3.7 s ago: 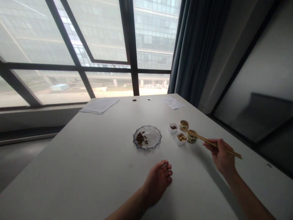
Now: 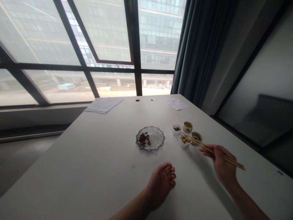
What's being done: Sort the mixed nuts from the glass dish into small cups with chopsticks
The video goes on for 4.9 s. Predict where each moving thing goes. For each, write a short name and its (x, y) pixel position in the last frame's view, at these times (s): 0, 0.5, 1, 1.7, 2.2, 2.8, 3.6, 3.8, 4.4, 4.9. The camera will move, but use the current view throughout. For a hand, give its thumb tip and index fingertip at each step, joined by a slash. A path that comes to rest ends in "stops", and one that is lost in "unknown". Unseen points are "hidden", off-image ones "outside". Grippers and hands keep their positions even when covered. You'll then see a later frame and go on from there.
pair of wooden chopsticks: (212, 151) (166, 146) (166, 147) (168, 144) (167, 144) (168, 144) (206, 144) (230, 150) (228, 157) (174, 141)
small brown nut: hidden hidden hidden hidden hidden hidden (175, 128) (196, 127) (199, 137) hidden
left hand: (169, 165)/(169, 165) (164, 162)/(167, 167) (164, 162)/(167, 166) (164, 162)/(167, 166) (164, 162)/(167, 166) (165, 164)/(167, 166) (166, 164)/(167, 165) (166, 163)/(166, 165) (166, 163)/(167, 165) (162, 160)/(166, 165)
right hand: (213, 146)/(208, 146) (164, 141)/(163, 146) (164, 142)/(162, 147) (165, 140)/(164, 144) (165, 141)/(164, 145) (166, 140)/(164, 144) (208, 138)/(203, 140) (234, 145)/(226, 146) (230, 152)/(224, 153) (173, 137)/(171, 141)

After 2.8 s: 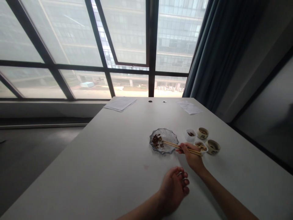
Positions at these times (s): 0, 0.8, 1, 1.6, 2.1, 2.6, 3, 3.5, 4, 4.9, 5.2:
pair of wooden chopsticks: (183, 148) (227, 154) (257, 165) (254, 173) (190, 146) (177, 143) (178, 144) (229, 152) (255, 170) (197, 147) (176, 144)
small brown nut: hidden (192, 133) (215, 135) (217, 145) hidden hidden hidden hidden hidden hidden hidden
small brown nut: hidden hidden hidden hidden hidden hidden hidden (193, 131) (216, 140) hidden hidden
left hand: (179, 168)/(181, 171) (180, 168)/(181, 170) (180, 168)/(180, 170) (180, 168)/(181, 169) (175, 164)/(180, 170) stops
right hand: (181, 144)/(178, 147) (231, 148)/(223, 149) (263, 160)/(252, 160) (258, 167)/(248, 167) (191, 142)/(187, 146) (176, 138)/(173, 142) (178, 139)/(174, 142) (233, 146)/(224, 146) (260, 165)/(249, 164) (197, 144)/(193, 147) (175, 140)/(173, 145)

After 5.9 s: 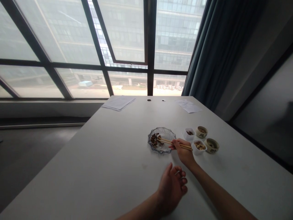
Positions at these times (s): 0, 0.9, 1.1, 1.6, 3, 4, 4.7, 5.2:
pair of wooden chopsticks: (175, 144) (195, 144) (229, 150) (248, 168) (173, 143) (169, 143) stops
small brown nut: hidden (168, 131) (192, 127) (214, 144) hidden hidden hidden hidden
right hand: (173, 140)/(171, 144) (197, 139)/(193, 141) (232, 144)/(224, 145) (250, 162)/(242, 162) (171, 139)/(169, 145) (167, 139)/(165, 144) (168, 141)/(167, 146) (169, 139)/(169, 146)

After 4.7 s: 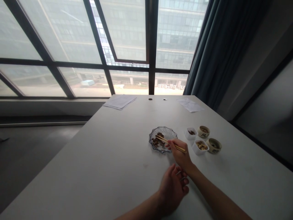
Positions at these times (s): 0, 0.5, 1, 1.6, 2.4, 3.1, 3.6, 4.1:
pair of wooden chopsticks: (171, 144) (171, 142) (183, 141) (265, 171) (257, 175) (176, 141) (175, 141) (197, 140)
small brown nut: hidden hidden (161, 130) (219, 138) hidden hidden hidden hidden
small brown nut: hidden hidden hidden hidden hidden hidden (160, 134) (170, 127)
right hand: (169, 141)/(168, 146) (170, 138)/(170, 146) (183, 136)/(179, 139) (272, 165)/(258, 165) (261, 170)/(251, 168) (175, 138)/(172, 143) (174, 137)/(171, 141) (197, 135)/(193, 137)

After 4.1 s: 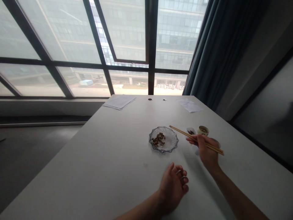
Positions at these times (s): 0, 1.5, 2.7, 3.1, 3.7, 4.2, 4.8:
pair of wooden chopsticks: (197, 140) (251, 170) (260, 173) (265, 173) (176, 145) (177, 132) (173, 135)
small brown nut: (170, 126) (216, 141) hidden hidden hidden hidden hidden
right hand: (197, 134)/(193, 137) (253, 164)/(245, 164) (262, 165)/(256, 167) (269, 167)/(261, 168) (174, 143)/(173, 148) (172, 128)/(173, 135) (170, 131)/(168, 136)

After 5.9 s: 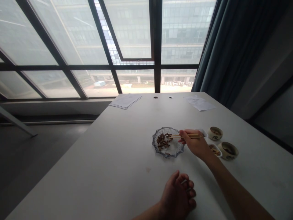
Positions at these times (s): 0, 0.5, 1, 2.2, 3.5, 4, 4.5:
pair of wooden chopsticks: (185, 136) (185, 137) (202, 130) (203, 130) (185, 136) (216, 130) (225, 127)
small dark seed: hidden (168, 137) (176, 127) hidden hidden hidden hidden
small dark seed: hidden hidden hidden hidden (171, 139) (185, 126) (205, 129)
right hand: (180, 131)/(179, 138) (180, 131)/(179, 140) (197, 122)/(193, 128) (196, 124)/(195, 131) (182, 130)/(185, 140) (208, 119)/(204, 129) (218, 118)/(217, 126)

